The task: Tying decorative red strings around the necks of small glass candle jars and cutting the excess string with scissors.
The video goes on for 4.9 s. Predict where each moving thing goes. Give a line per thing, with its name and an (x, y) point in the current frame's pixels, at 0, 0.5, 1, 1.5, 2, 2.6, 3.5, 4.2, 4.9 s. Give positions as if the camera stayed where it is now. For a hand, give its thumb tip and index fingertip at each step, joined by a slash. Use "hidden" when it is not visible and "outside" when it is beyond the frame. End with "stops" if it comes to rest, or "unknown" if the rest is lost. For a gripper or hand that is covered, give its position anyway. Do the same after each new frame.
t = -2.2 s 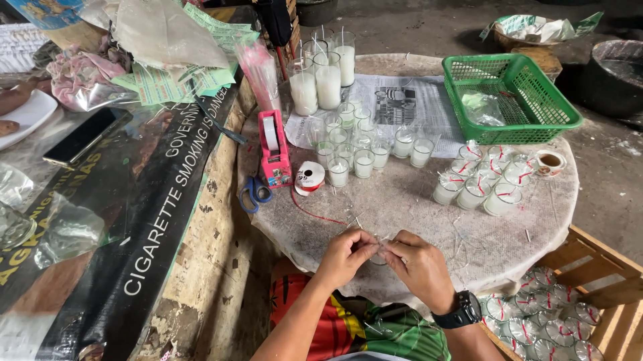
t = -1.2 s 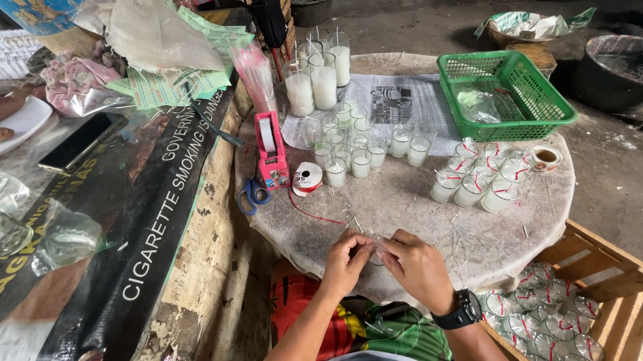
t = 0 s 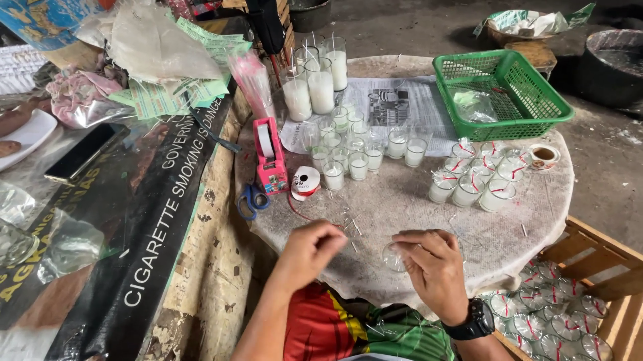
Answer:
small glass candle jar in clear plastic wrap: (396, 257) (386, 252) (383, 255) (377, 279) (403, 230) (392, 231) (374, 251) stops
left hand: (344, 242)/(343, 246) (379, 232)/(375, 237) (361, 237)/(356, 245) (394, 300)/(392, 274) (397, 272)/(395, 277) (385, 273)/(388, 275) (363, 272)/(363, 279) (351, 242)/(359, 232) (365, 250)/(361, 251)
right hand: (399, 251)/(391, 249) (371, 257)/(376, 259) (405, 248)/(397, 245) (412, 263)/(403, 275) (438, 226)/(433, 234) (413, 230)/(409, 235) (378, 240)/(384, 239) (376, 250)/(373, 249) (381, 243)/(377, 242)

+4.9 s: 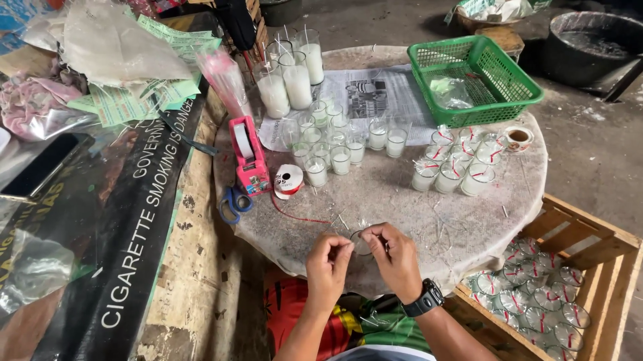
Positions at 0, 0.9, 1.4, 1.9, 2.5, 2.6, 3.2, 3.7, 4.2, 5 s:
left hand: (351, 244)/(348, 246) (363, 234)/(358, 234) (357, 237)/(360, 244) (356, 237)/(358, 242) (356, 243)/(351, 247) (355, 242)/(351, 245) (352, 235)/(337, 237) (353, 228)/(333, 235) (341, 234)/(344, 236) (344, 239)/(345, 241)
right hand: (367, 236)/(363, 235) (369, 241)/(369, 240) (371, 241)/(372, 236) (373, 249)/(368, 245) (379, 255)/(376, 248) (381, 253)/(380, 247) (406, 246)/(400, 252) (385, 291)/(383, 297) (411, 253)/(396, 244) (363, 240)/(364, 242)

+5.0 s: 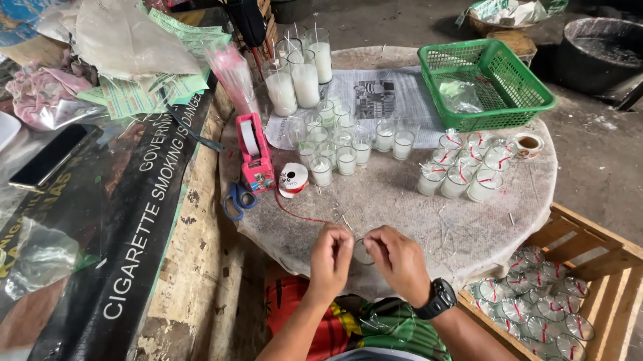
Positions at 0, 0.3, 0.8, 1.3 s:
left hand: (350, 240)/(350, 242) (361, 248)/(360, 244) (363, 240)/(362, 237) (361, 243)/(358, 252)

